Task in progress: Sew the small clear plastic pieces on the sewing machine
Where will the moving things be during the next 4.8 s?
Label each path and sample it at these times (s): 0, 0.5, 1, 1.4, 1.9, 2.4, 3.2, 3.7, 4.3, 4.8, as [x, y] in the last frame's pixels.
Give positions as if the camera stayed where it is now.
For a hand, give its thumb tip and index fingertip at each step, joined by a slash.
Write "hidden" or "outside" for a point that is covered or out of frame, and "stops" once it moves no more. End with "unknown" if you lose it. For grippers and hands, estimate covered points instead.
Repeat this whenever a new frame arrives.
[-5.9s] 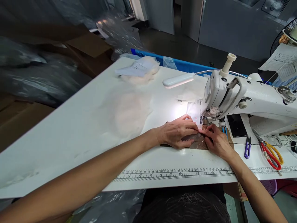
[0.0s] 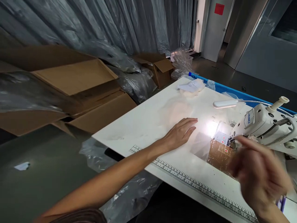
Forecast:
small clear plastic piece: [201, 144] [203, 151] [178, 118] hidden hidden hidden hidden hidden hidden hidden
small clear plastic piece: hidden hidden hidden [181, 121] [216, 148] [227, 155] [226, 160] [219, 147] [220, 146] [221, 150]
left hand: [195, 128]/[199, 122] [201, 136]/[198, 131] [176, 108]/[178, 106] [185, 122]/[184, 110] [208, 136]/[208, 133] [221, 147]/[214, 147] [237, 158]/[228, 155] [221, 130]/[219, 128] [225, 135]/[226, 137] [222, 157]/[225, 147]
right hand: [232, 156]/[222, 142] [211, 183]/[212, 186] [215, 179]/[214, 184] [214, 179]/[211, 180] [243, 167]/[237, 169] [243, 166]/[237, 169] [230, 158]/[223, 155] [228, 153]/[227, 157] [228, 154]/[228, 153] [228, 155]/[229, 154]

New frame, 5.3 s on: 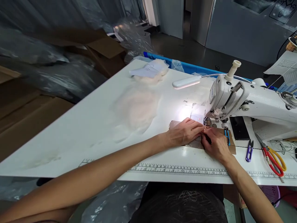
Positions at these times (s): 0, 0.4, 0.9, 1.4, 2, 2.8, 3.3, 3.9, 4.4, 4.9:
left hand: [202, 133]/[204, 130] [200, 131]/[197, 133] [199, 134]/[199, 135] [198, 133]/[197, 136] [197, 134]/[195, 135] [197, 133]/[196, 135] [197, 133]/[196, 135] [194, 121]/[192, 124] [197, 132]/[199, 129] [200, 134]/[201, 128]
right hand: [203, 135]/[200, 134] [210, 130]/[205, 130] [204, 135]/[200, 128] [205, 136]/[198, 131] [212, 131]/[205, 127] [204, 135]/[199, 128] [206, 140]/[198, 136] stops

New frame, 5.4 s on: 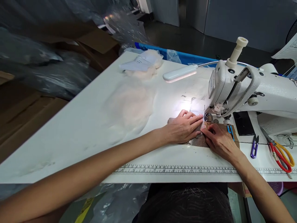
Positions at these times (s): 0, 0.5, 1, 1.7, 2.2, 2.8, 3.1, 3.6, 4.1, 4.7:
left hand: [200, 131]/[202, 122] [200, 129]/[202, 121] [200, 130]/[202, 121] [200, 131]/[202, 121] [200, 132]/[200, 122] [199, 128]/[202, 122] [199, 129]/[201, 124] [198, 135]/[198, 133] stops
right hand: [208, 136]/[202, 132] [208, 135]/[202, 130] [208, 135]/[202, 130] [208, 134]/[202, 129] [208, 136]/[202, 130] [210, 130]/[205, 123] [207, 133]/[201, 125] stops

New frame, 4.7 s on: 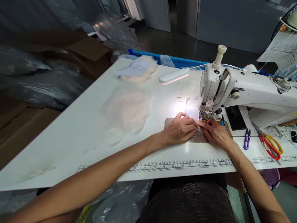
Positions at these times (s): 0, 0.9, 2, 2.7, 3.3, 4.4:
left hand: [196, 128]/[196, 131] [196, 129]/[196, 133] [194, 124]/[194, 123] [195, 127]/[197, 121] stops
right hand: [204, 129]/[197, 123] [204, 129]/[197, 125] [206, 134]/[197, 131] [204, 132]/[199, 131] [204, 131]/[198, 127] [204, 131]/[198, 126]

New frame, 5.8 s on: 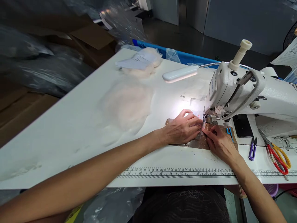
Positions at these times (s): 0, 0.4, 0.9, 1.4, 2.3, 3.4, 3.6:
small clear plastic piece: [199, 128] [198, 129] [198, 128] [198, 126] [196, 122] [194, 115] [194, 113]
left hand: [200, 129]/[200, 129] [197, 133]/[198, 134] [197, 134]/[198, 134] [197, 133]/[199, 131] [199, 130]/[203, 122] [197, 120]/[197, 113] [198, 120]/[197, 112]
right hand: [209, 136]/[201, 129] [208, 136]/[201, 129] [208, 136]/[201, 128] [209, 134]/[201, 126] [208, 130]/[203, 124] [217, 127]/[217, 123] [216, 129]/[214, 126]

